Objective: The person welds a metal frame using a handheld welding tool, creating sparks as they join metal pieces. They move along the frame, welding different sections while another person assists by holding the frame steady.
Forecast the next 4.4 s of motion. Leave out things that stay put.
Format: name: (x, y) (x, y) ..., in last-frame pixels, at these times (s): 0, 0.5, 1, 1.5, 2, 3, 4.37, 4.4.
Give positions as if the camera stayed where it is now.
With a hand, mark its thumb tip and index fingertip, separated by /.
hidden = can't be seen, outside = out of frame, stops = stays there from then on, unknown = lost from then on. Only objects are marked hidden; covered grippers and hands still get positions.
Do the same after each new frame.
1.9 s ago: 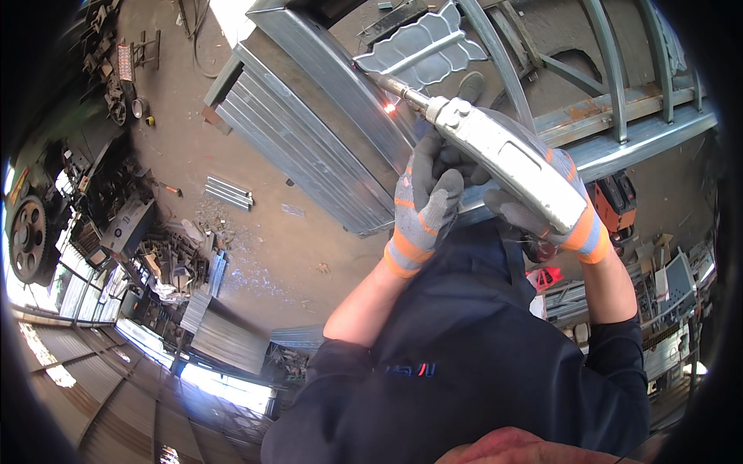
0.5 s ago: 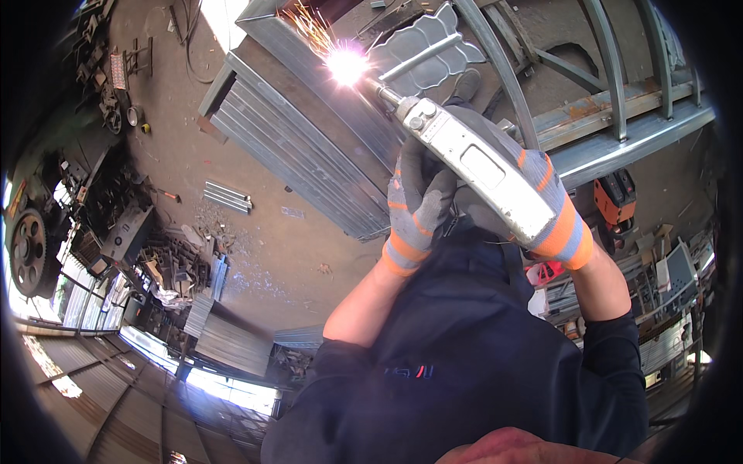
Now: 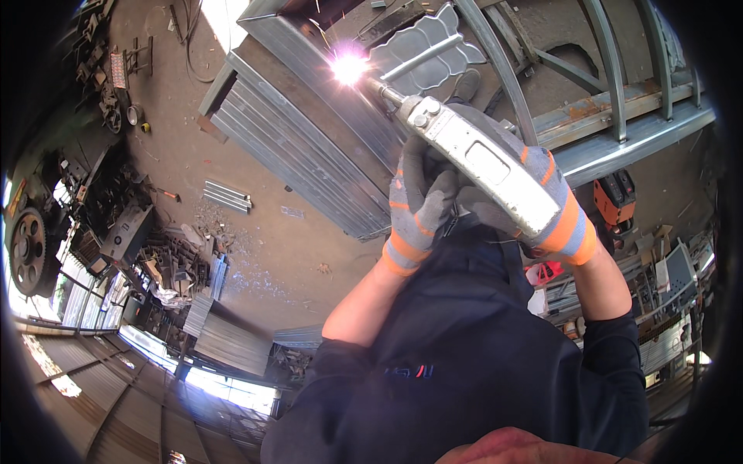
silver handheld welding gun: (478, 162) (558, 175) (516, 158) (498, 155) (500, 157) (513, 173) (698, 222) (701, 225)
left hand: (449, 179)/(433, 129) (493, 197)/(481, 126) (484, 194)/(489, 118) (471, 192)/(477, 118) (464, 197)/(477, 117) (475, 193)/(481, 124) unknown
right hand: (482, 208)/(470, 153) (537, 218)/(542, 160) (500, 196)/(507, 151) (479, 193)/(492, 143) (478, 202)/(490, 148) (494, 214)/(503, 171) (685, 238)/(706, 206) (688, 240)/(710, 211)

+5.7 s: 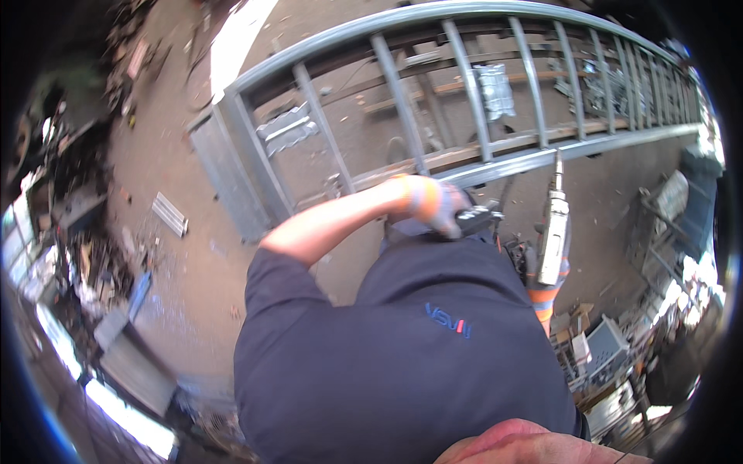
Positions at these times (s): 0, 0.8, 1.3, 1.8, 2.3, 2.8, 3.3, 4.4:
silver handheld welding gun: (554, 234) (527, 179) (478, 141) (472, 136) (472, 131) stops
scalloped decorative metal plate: (474, 218) (439, 98) (431, 83) stops
left hand: (455, 239)/(460, 216) (447, 107)/(442, 99) (438, 89)/(442, 93) (442, 89)/(446, 93) (445, 93)/(448, 98) (443, 92)/(444, 103) (445, 92)/(448, 98) (441, 91)/(450, 96)
right hand: (528, 246)/(559, 218) (519, 204)/(525, 174) (472, 165)/(478, 132) (467, 158)/(468, 136) (464, 153)/(469, 131) (464, 148)/(467, 125) (460, 149)/(466, 135) (459, 149)/(464, 135)

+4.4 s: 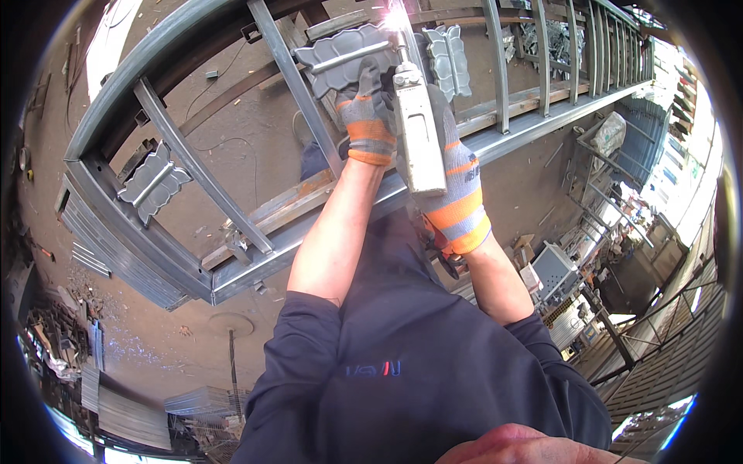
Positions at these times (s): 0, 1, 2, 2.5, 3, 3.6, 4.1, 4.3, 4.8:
silver handheld welding gun: (417, 126) (431, 175) (427, 174) (427, 173) (429, 179) (409, 137) (402, 122) (393, 125) (377, 143)
left hand: (364, 65)/(376, 69) (355, 69)/(357, 69) (355, 68)/(354, 74) (358, 67)/(364, 69) (356, 75)/(368, 75) (315, 101)/(308, 93) (313, 99)/(311, 92) (311, 100)/(309, 93) (306, 103)/(308, 98)
right hand: (403, 162)/(410, 139) (422, 207)/(427, 173) (417, 201)/(423, 174) (417, 200)/(424, 172) (421, 210)/(426, 176) (408, 177)/(396, 134) (394, 160)/(389, 111) (389, 165)/(380, 113) (386, 172)/(376, 119)

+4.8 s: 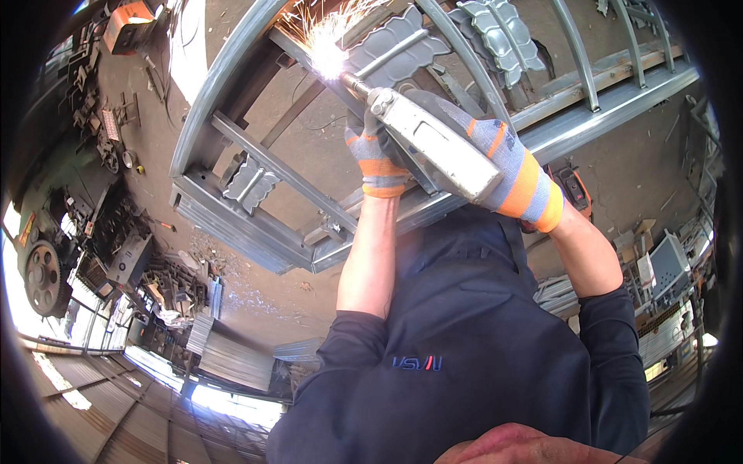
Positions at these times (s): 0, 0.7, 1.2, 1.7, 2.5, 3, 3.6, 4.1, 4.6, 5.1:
silver handheld welding gun: (432, 142) (428, 145) (436, 145) (483, 173) (478, 160) (479, 164) (477, 164) (490, 172) (623, 220) (661, 157)
scalloped decorative metal plate: (500, 37) (500, 37) (500, 37) (500, 37) (500, 37) (500, 37) (500, 37) (500, 37) (500, 37) (463, 30)
left hand: (370, 101)/(374, 94) (366, 106)/(372, 96) (368, 104)/(372, 96) (382, 115)/(388, 106) (385, 127)/(397, 117) (384, 124)/(399, 117) (385, 124)/(396, 116) (383, 133)/(375, 119) (506, 102)/(478, 45) (478, 66)/(485, 13)
right hand: (445, 169)/(427, 117) (444, 180)/(424, 119) (453, 179)/(433, 123) (482, 209)/(465, 147) (478, 202)/(464, 147) (474, 205)/(461, 151) (475, 202)/(460, 150) (489, 208)/(479, 158) (605, 245)/(616, 210) (655, 184)/(659, 151)

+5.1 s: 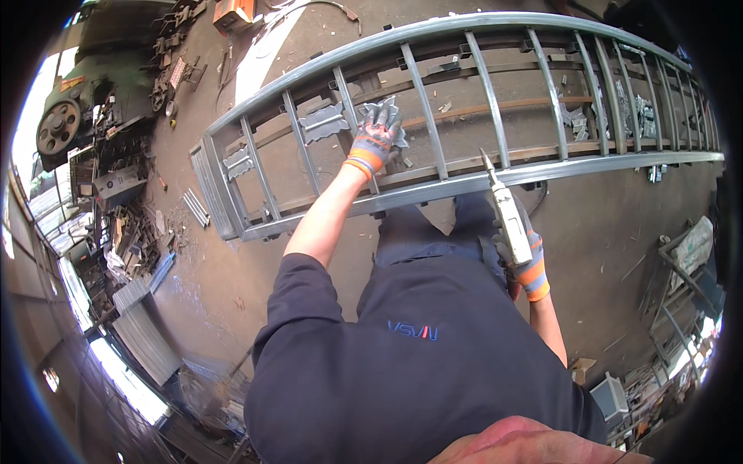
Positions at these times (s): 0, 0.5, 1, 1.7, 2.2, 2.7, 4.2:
silver handheld welding gun: (511, 222) (552, 221) (561, 206) (559, 193) (546, 154) (528, 134) (509, 144)
scalloped decorative metal plate: (384, 124) (383, 123) (461, 200) (448, 107) (436, 71) (452, 96) (456, 103)
left hand: (391, 150)/(403, 116) (394, 143)/(406, 130) (441, 205)/(456, 187) (438, 114)/(435, 100) (418, 80)/(427, 71) (453, 111)/(450, 105) (453, 120)/(465, 123)
right hand: (504, 247)/(505, 215) (542, 242)/(548, 207) (541, 227)/(544, 202) (536, 218)/(549, 193) (536, 182)/(541, 150) (520, 158)/(520, 122) (506, 169)/(500, 137)

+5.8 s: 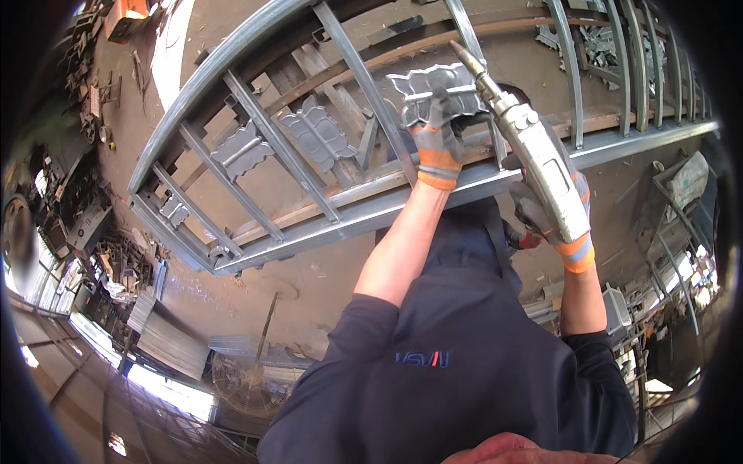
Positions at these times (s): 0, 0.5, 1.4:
silver handheld welding gun: (541, 166) (548, 161) (591, 154)
scalloped decorative metal plate: (439, 94) (423, 78) (413, 63)
left hand: (424, 87)/(418, 76) (432, 88)/(433, 79) (419, 69)/(423, 58)
right hand: (524, 196)/(524, 156) (529, 198)/(530, 162) (566, 182)/(569, 138)

